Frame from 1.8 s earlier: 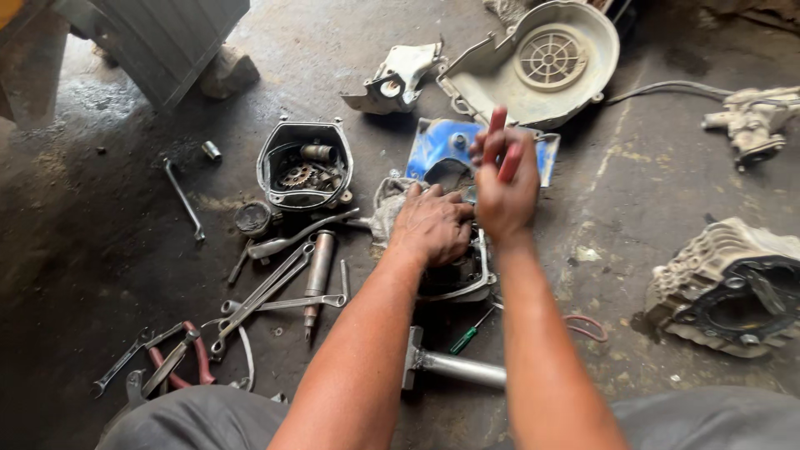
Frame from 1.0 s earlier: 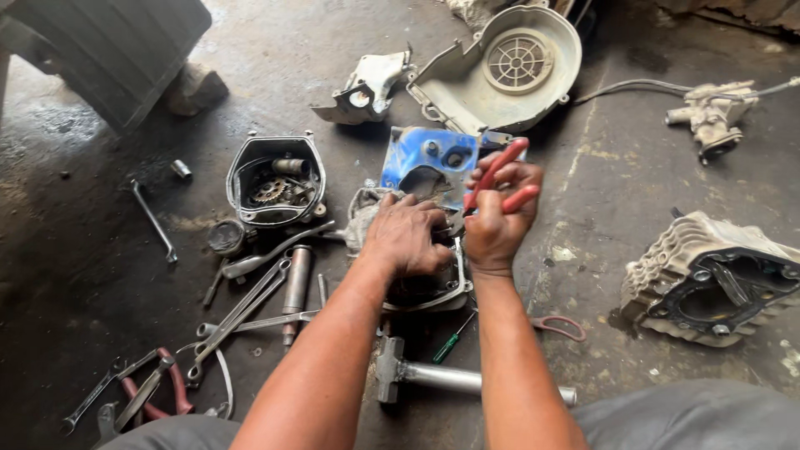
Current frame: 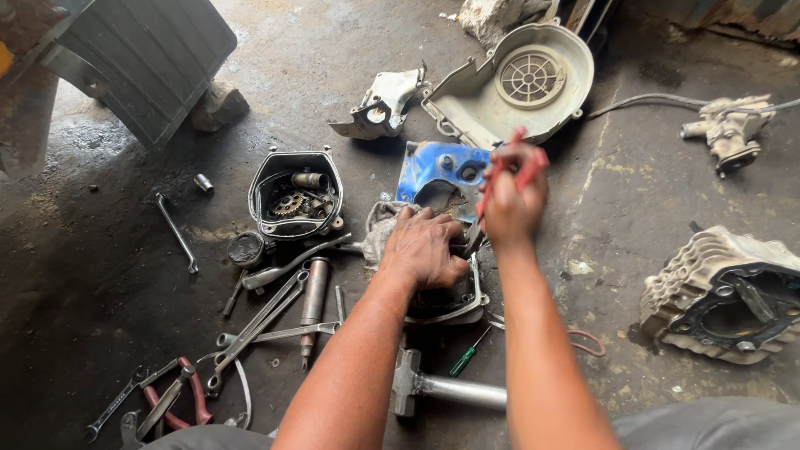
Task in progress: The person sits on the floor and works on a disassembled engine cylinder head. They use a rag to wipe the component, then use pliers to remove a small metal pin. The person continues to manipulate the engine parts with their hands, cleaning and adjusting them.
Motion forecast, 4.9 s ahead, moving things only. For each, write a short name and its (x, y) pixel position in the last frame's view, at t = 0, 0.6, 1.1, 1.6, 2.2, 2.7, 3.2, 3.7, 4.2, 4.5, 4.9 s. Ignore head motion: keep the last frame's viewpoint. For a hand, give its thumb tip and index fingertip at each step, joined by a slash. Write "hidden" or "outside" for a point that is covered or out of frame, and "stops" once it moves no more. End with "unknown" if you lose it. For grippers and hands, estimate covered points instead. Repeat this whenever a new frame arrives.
red-handled combination pliers: (498, 190) (500, 207) (510, 225) (454, 175) (501, 172) (502, 208) (492, 203) (463, 194) (507, 214) (513, 204) (434, 212)
dirty grey rag: (379, 238) (378, 240) (379, 239) (380, 239) (385, 237) (374, 242) (370, 244) (374, 242) (367, 245) (369, 243) (364, 255)
left hand: (463, 269)/(458, 239) (455, 263)/(463, 239) (465, 260)/(460, 243) (463, 261)/(459, 237) (466, 263)/(464, 238) (467, 276)/(452, 228) (475, 274)/(456, 228) (468, 270)/(456, 223) (478, 292)/(450, 230) (466, 308)/(450, 224) (461, 301)/(450, 225)
right hand: (499, 165)/(502, 140) (493, 215)/(495, 175) (512, 222)/(530, 177) (439, 152)/(437, 153) (498, 127)/(520, 102) (513, 202)/(509, 143) (489, 204)/(494, 129) (454, 193)/(474, 149) (471, 191)/(478, 150) (478, 200)/(497, 150) (422, 227)/(422, 187)

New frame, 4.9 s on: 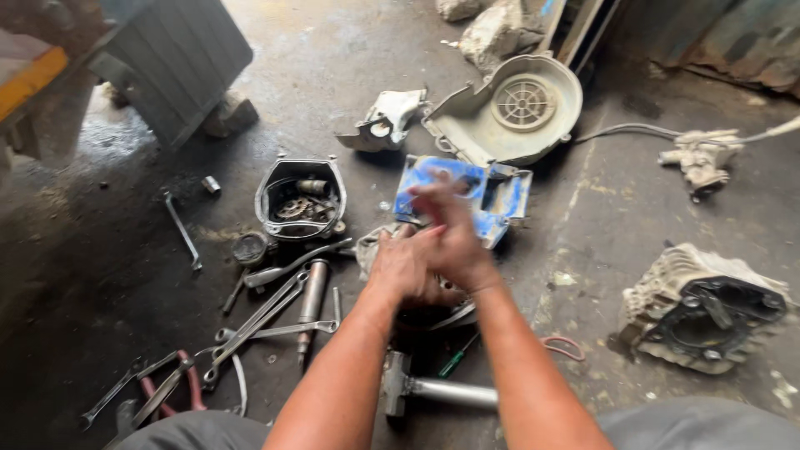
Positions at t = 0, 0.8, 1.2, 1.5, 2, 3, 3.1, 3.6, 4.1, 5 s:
red-handled combination pliers: (431, 215) (466, 205) (485, 203) (492, 204) (429, 230) (487, 230) (497, 225) (538, 205) (517, 171) (616, 106)
engine cylinder head: (431, 285) (436, 282) (435, 273) (434, 274) (431, 282) (440, 293) (440, 293) (440, 293) (429, 275) (462, 261)
dirty grey rag: (368, 251) (373, 251) (372, 247) (372, 248) (374, 253) (355, 329) stops
left hand: (454, 301)/(445, 231) (461, 303)/(446, 233) (460, 295)/(444, 225) (458, 297)/(447, 231) (452, 291)/(452, 228) (485, 250)/(466, 182) (506, 224)/(486, 185) (537, 207)/(523, 193) (524, 175)/(510, 158) (611, 119)/(607, 101)
right hand: (420, 229)/(421, 192) (466, 201)/(465, 160) (489, 197)/(497, 155) (495, 191)/(497, 163) (429, 244)/(428, 223) (459, 213)/(475, 186) (500, 206)/(507, 177) (445, 417)/(443, 412) (424, 342)/(418, 330) (466, 315)/(462, 288)

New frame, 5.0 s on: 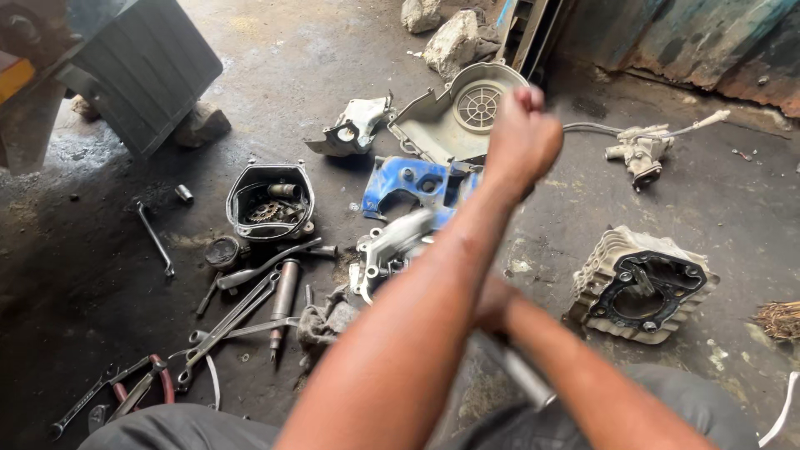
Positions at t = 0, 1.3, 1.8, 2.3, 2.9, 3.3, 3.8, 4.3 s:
red-handled combination pliers: (522, 106) (440, 161) (461, 256) (412, 336) stops
engine cylinder head: (400, 252) (418, 283) stops
small metal pin: hidden (507, 192) (484, 233) (439, 221) (429, 211) (416, 206) stops
left hand: (540, 121)/(535, 105) (395, 149)/(361, 102) (500, 258)/(475, 277) (427, 211)/(426, 193) (407, 191)/(410, 177) (402, 186)/(402, 194) (406, 194)/(408, 185) (398, 198)/(400, 181)
right hand: (416, 307)/(413, 283) (495, 193)/(499, 204) (484, 208)/(477, 222) (474, 213)/(463, 215) (449, 223)/(444, 231) (439, 218)/(439, 210) (442, 219)/(436, 234) (436, 217)/(430, 233)

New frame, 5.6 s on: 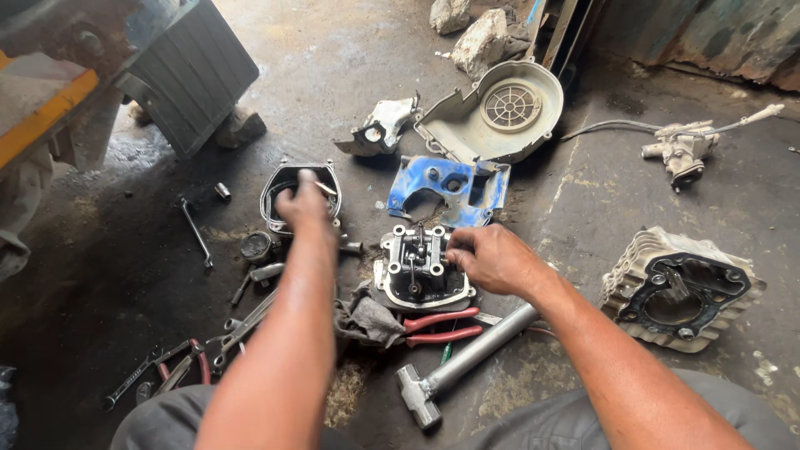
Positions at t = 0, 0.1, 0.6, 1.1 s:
engine cylinder head: (422, 266) (425, 268) (440, 263) (438, 265)
left hand: (308, 178)/(304, 190) (313, 174)/(298, 184) (433, 221)/(416, 223) (419, 213)/(416, 214)
right hand: (449, 254)/(452, 247) (454, 250)/(457, 246) (474, 247)/(477, 246) (463, 252)/(470, 249)

